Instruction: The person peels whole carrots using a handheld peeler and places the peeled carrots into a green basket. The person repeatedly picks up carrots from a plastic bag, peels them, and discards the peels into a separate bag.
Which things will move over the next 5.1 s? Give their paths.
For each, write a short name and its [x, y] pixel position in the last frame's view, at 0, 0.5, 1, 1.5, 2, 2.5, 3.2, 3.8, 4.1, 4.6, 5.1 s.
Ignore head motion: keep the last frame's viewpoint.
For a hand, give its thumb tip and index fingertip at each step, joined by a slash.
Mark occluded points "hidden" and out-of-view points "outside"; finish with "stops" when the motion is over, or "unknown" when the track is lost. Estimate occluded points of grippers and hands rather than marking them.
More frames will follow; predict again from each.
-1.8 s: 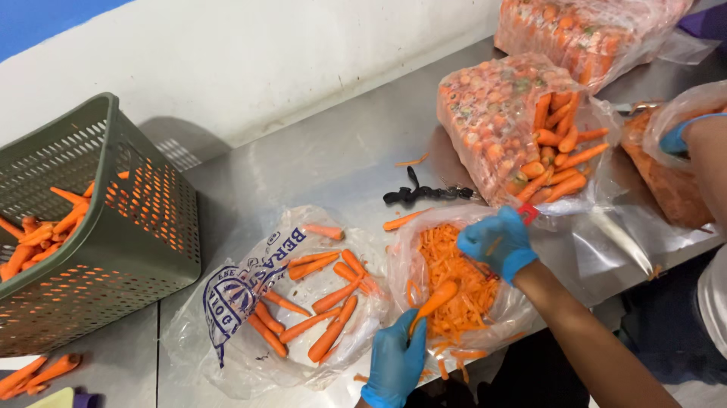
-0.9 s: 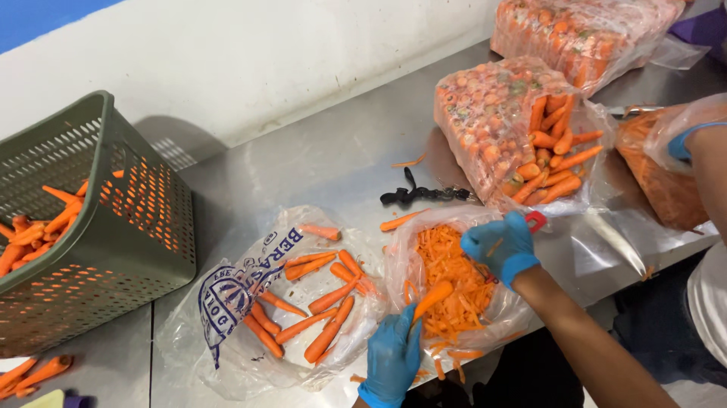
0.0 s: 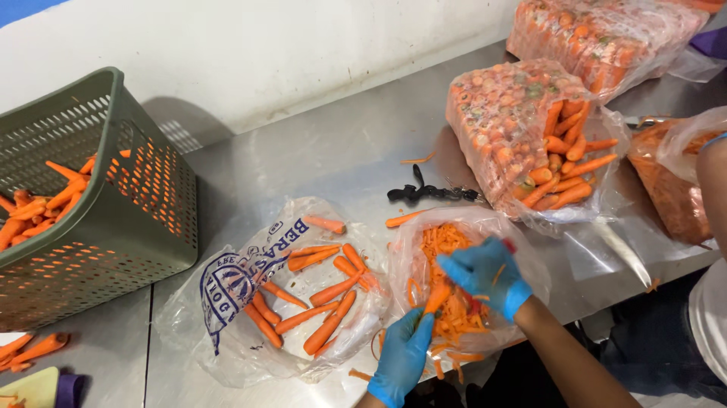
red handheld peeler: [486, 275] [481, 262] [467, 267] [472, 266] [487, 250] [502, 246] [475, 266] [479, 260] [494, 253] [478, 252] [493, 252]
thick tapered carrot: [435, 301] [428, 303] [429, 314] [433, 311] [437, 303] [432, 303] [424, 304] [455, 321] [436, 309] [428, 307] [434, 312]
left hand: [432, 318]/[438, 316] [426, 317]/[422, 306] [431, 319]/[429, 303] [429, 325]/[423, 305] [423, 326]/[422, 302] [425, 328]/[417, 307] [414, 322]/[420, 345] [438, 330]/[449, 324] [430, 316]/[447, 321] [428, 318]/[433, 310] [430, 320]/[441, 323]
right hand: [442, 264]/[460, 277] [442, 263]/[458, 273] [431, 280]/[442, 284] [435, 277]/[445, 287] [443, 265]/[452, 271] [456, 239]/[467, 251] [436, 259]/[444, 266] [441, 252]/[463, 265] [453, 239]/[474, 259] [431, 259]/[444, 267] [447, 246]/[464, 264]

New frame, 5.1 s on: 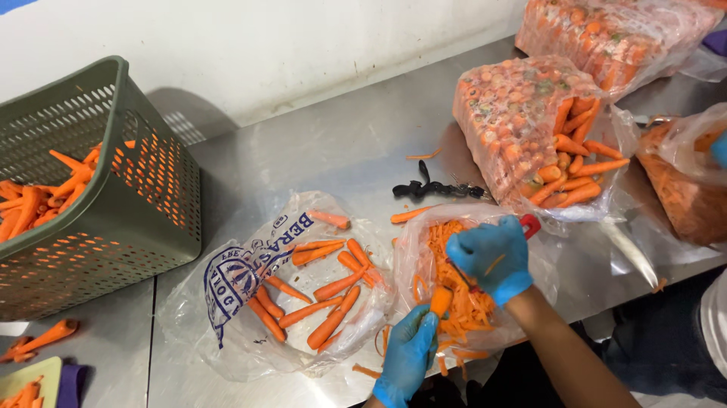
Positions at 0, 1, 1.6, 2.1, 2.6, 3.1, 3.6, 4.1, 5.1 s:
red handheld peeler: [499, 249] [490, 265] [479, 268] [510, 280] [520, 278] [490, 275] [488, 274] [502, 277] [493, 243]
thick tapered carrot: [437, 308] [425, 309] [430, 315] [332, 272] hidden hidden hidden hidden hidden
long slender carrot: [269, 304] [269, 304] [269, 304] [269, 304] [269, 304] [268, 278] [285, 268] [375, 269] [425, 299]
left hand: [434, 316]/[445, 319] [426, 320]/[439, 327] [419, 309]/[433, 348] [323, 284]/[343, 283] [247, 212]/[238, 215] [274, 269]/[269, 263] [297, 269]/[291, 263] [368, 288]/[375, 292] [408, 311]/[415, 323]
right hand: [452, 242]/[469, 261] [449, 255]/[467, 269] [441, 259]/[459, 273] [481, 248]/[494, 260] [488, 255]/[503, 263] [482, 255]/[488, 256] [493, 255]/[495, 262] [504, 276]/[498, 262] [455, 241]/[465, 254]

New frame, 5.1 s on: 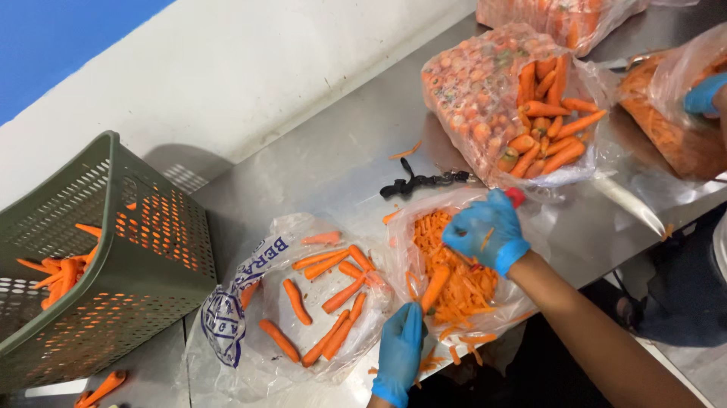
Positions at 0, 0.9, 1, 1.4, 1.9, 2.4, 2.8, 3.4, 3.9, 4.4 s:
red handheld peeler: [490, 223] [492, 213] [475, 227] [492, 219] [478, 233] [471, 242] [484, 255] [475, 238] [485, 232] [509, 222]
left hand: [420, 306]/[430, 316] [429, 309]/[427, 309] [430, 304]/[427, 308] [434, 308]/[431, 309] [437, 306]/[430, 302] [437, 306]/[429, 295] [437, 311]/[428, 300] [438, 307]/[431, 295] [438, 308]/[428, 290] [429, 308]/[420, 285]
right hand: [451, 229]/[465, 239] [453, 224]/[467, 231] [439, 247]/[453, 251] [455, 231]/[467, 238] [442, 246]/[457, 252] [445, 260]/[452, 263] [459, 239]/[479, 251] [441, 256]/[455, 262] [445, 240]/[454, 246] [461, 227]/[476, 238]

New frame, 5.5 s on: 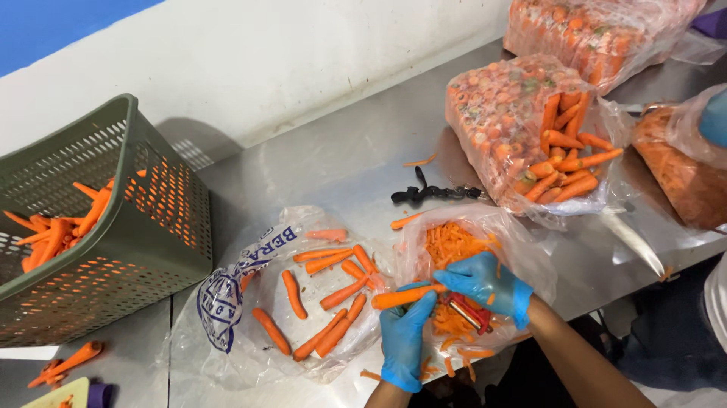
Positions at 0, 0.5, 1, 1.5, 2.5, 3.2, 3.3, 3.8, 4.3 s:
red handheld peeler: [477, 308] [479, 270] [510, 238] [510, 237] [509, 254] [484, 285] [484, 281] [482, 266] [480, 256]
long slender carrot: [409, 296] [439, 297] [437, 294] [436, 296] [444, 296] [440, 305] [437, 306] stops
left hand: [428, 295]/[428, 286] [421, 304]/[422, 309] [423, 312]/[415, 311] [426, 315]/[415, 311] [426, 324]/[417, 316] [427, 318]/[421, 310] [425, 314]/[431, 310] stops
right hand: [443, 278]/[451, 291] [434, 264]/[460, 278] [466, 232]/[479, 243] [464, 237]/[476, 249] [482, 232]/[494, 252] [446, 270]/[471, 286] [447, 271]/[471, 287] [442, 258]/[452, 270] [441, 259]/[456, 270]

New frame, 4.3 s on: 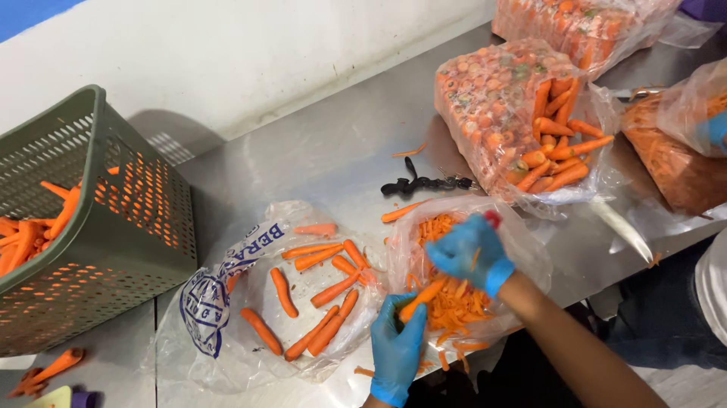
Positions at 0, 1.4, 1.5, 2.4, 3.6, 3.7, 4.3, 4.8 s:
red handheld peeler: [471, 247] [484, 238] [512, 221] [506, 248] [502, 274] [499, 278] [501, 268] [496, 287]
blunt-ended carrot: [231, 282] [231, 282] [231, 282] hidden hidden [261, 260] [254, 269] [270, 267]
left hand: [423, 309]/[419, 302] [423, 327]/[415, 315] [420, 328]/[409, 317] [325, 270]/[324, 266] [245, 253]/[249, 254] [261, 260]/[259, 261] [251, 269]/[246, 272] [264, 270]/[257, 284]
right hand: [432, 251]/[447, 261] [449, 235]/[463, 243] [464, 222]/[473, 229] [490, 246]/[503, 243] [490, 264]/[495, 262] [494, 270]/[502, 266] [502, 263]/[500, 265] [493, 275]/[498, 283]

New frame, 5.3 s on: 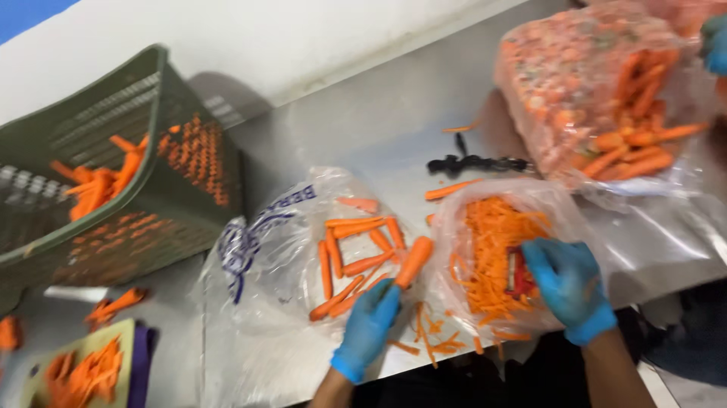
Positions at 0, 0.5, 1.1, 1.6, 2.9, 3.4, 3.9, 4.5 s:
red handheld peeler: [530, 272] [519, 262] [526, 238] [505, 264] [512, 233] [504, 237] [505, 240] [509, 255]
blunt-ended carrot: [411, 264] [462, 285] [464, 279] [461, 275] [458, 279] [454, 281] [462, 280] [467, 267]
left hand: [396, 289]/[403, 293] [460, 291]/[454, 284] [453, 295]/[445, 286] [453, 286]/[448, 273] [454, 289]/[451, 269] [455, 288]/[454, 267] [457, 293]/[458, 269] [459, 280]/[451, 261]
right hand: [527, 251]/[530, 259] [484, 247]/[494, 259] [485, 236]/[494, 248] [484, 232]/[491, 255] [477, 237]/[485, 242] [474, 241]/[484, 247] [478, 238]/[489, 245] [480, 223]/[499, 240]

